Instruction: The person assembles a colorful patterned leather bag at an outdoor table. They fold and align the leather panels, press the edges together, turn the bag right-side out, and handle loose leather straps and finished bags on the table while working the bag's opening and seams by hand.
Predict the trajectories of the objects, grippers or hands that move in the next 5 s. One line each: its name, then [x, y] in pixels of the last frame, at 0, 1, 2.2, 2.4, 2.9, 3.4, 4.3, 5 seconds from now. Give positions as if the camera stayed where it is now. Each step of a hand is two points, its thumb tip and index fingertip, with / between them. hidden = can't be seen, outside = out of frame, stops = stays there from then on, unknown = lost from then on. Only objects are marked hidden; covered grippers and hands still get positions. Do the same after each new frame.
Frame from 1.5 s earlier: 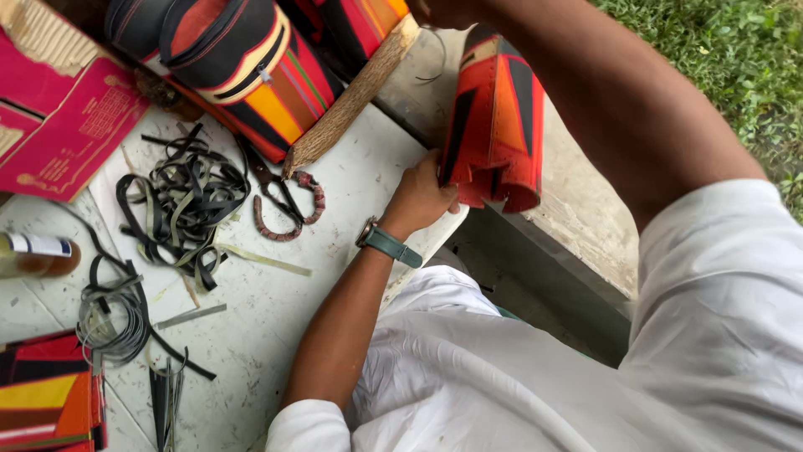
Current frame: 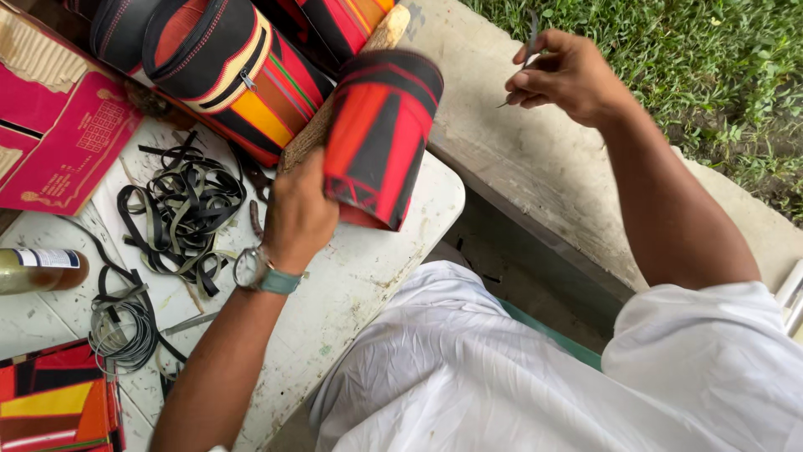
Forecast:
red and black patchwork leather bag with open end: [380, 138] [490, 74] [485, 91] [487, 90] [483, 91] [483, 92] [484, 83] [467, 80]
left hand: [332, 179]/[335, 148] [428, 131]/[430, 116] [434, 135]/[431, 122] [433, 135]/[431, 122] [429, 134]/[429, 123] [429, 135]/[428, 121] [455, 147]/[449, 102] [418, 94]/[422, 82]
right hand: [523, 75]/[523, 65] [454, 131]/[452, 124] [460, 107]/[463, 73] [463, 108]/[465, 72] [461, 113]/[464, 72] [456, 110]/[455, 83] [435, 114]/[436, 74] [437, 40]/[439, 26]

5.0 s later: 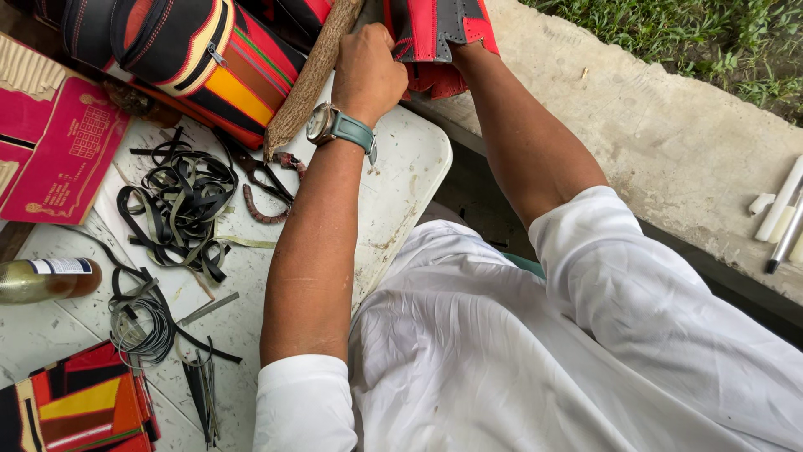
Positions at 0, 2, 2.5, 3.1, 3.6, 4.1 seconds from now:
red and black patchwork leather bag with open end: [439, 35] [423, 54] [423, 32] [414, 14] outside [436, 21]
left hand: [391, 56]/[394, 43] [383, 53]/[382, 41] [374, 35]/[373, 42] [376, 42]/[369, 53] [388, 56]/[376, 53] [416, 110]/[394, 90]

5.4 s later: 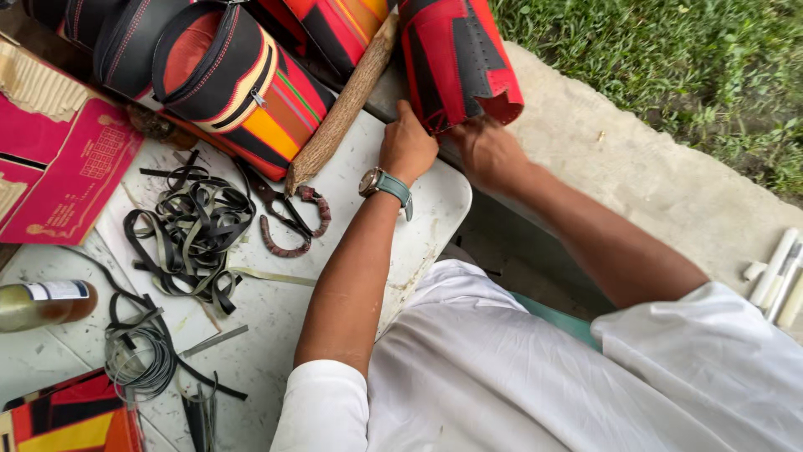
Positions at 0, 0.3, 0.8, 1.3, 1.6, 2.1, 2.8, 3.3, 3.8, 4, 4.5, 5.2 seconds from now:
red and black patchwork leather bag with open end: [457, 63] [457, 52] [466, 73] [460, 40] [457, 83] [437, 121] stops
bunch of short dark leather strips: [201, 417] [201, 417] [201, 417] [201, 417] [201, 417] [206, 408] [213, 397] [214, 414] [223, 415] [198, 442] [198, 442] [169, 407]
left hand: [428, 133]/[408, 110] [427, 132]/[407, 104] [435, 143]/[410, 113] [440, 112]/[419, 96] [402, 138]/[390, 119] [195, 306]/[182, 302] [215, 388]/[216, 390] [221, 385]/[217, 383] [218, 386]/[217, 385] outside outside [206, 391]/[188, 393]
right hand: [472, 154]/[457, 128] [457, 160]/[454, 145] [421, 81]/[415, 51] [456, 165]/[448, 133] [431, 214]/[416, 187] [425, 222]/[399, 209] [400, 266]/[383, 263] [306, 331]/[291, 330] [236, 352]/[224, 351] [242, 358]/[235, 355] [232, 377]/[202, 356] [247, 276]/[237, 262]

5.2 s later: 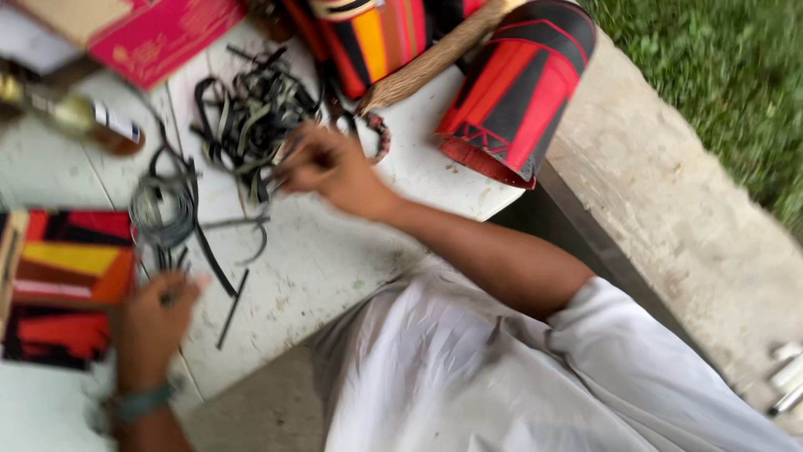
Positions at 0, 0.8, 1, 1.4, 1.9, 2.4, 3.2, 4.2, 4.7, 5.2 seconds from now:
red and black patchwork leather bag with open end: [518, 94] [508, 94] [481, 172] [463, 164] [434, 166] [426, 168] stops
thin gray leather strip with pale underside: [284, 169] [581, 54] [571, 57] [584, 91] [539, 185] [513, 185] stops
bunch of short dark leather strips: [173, 266] [188, 288] stops
left hand: [205, 275]/[187, 271] [463, 112]/[449, 128] [477, 76]/[462, 86] [525, 87]/[503, 85] [503, 220]/[520, 154] [492, 225]/[501, 158] [490, 229]/[501, 158] [494, 230]/[497, 164] stops
right hand: [291, 174]/[288, 157] [576, 69]/[587, 39] [571, 81]/[576, 70] [587, 111]/[586, 106] [544, 170]/[539, 169] [517, 178]/[515, 181] [512, 176]/[509, 176] [513, 176]/[507, 165] [510, 182]/[506, 147] [508, 174]/[502, 148]

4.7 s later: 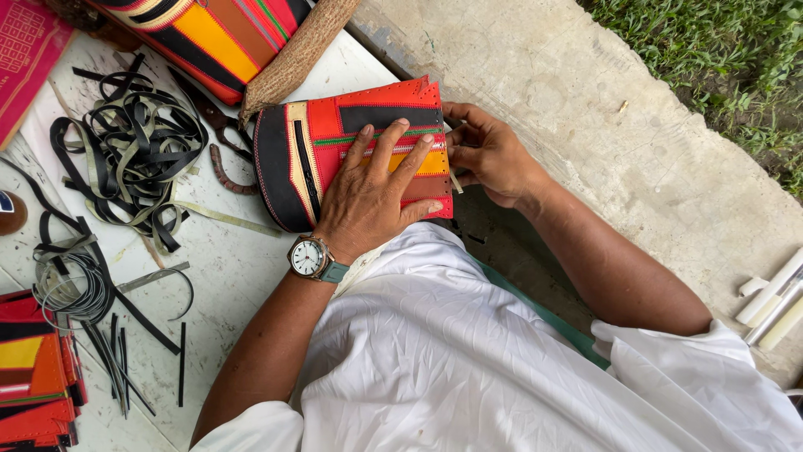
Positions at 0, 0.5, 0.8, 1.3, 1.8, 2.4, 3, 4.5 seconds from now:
left hand: [439, 212]/[424, 139] [440, 212]/[425, 139] [438, 212]/[425, 139] [439, 212]/[426, 140] [445, 187]/[428, 110] [444, 216]/[434, 125] [437, 214]/[435, 131] [438, 219]/[432, 124]
right hand: [448, 151]/[437, 110] [444, 142]/[434, 110] [447, 137]/[437, 109] [447, 144]/[437, 112] [449, 145]/[440, 107] [452, 159]/[441, 129] [448, 157]/[437, 126] [451, 157]/[439, 119]

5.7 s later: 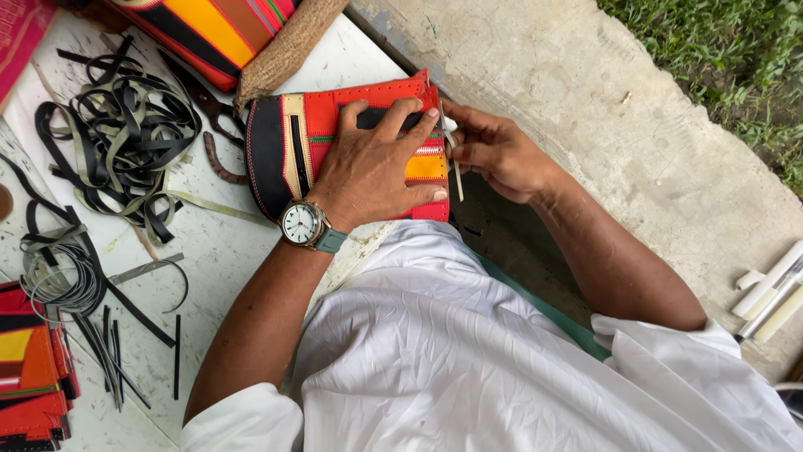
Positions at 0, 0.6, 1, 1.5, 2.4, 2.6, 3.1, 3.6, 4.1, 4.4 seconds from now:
left hand: [443, 197]/[430, 109] [420, 224]/[432, 132] [420, 226]/[431, 133] [418, 224]/[430, 136] [417, 226]/[435, 155] [415, 226]/[435, 163] [416, 226]/[437, 164] [417, 226]/[437, 169] [415, 226]/[434, 170] [414, 228]/[431, 174]
right hand: [455, 155]/[437, 106] [450, 154]/[441, 141] [449, 153]/[438, 142] [450, 158]/[438, 145] [451, 179]/[437, 162] [452, 183]/[442, 172] stops

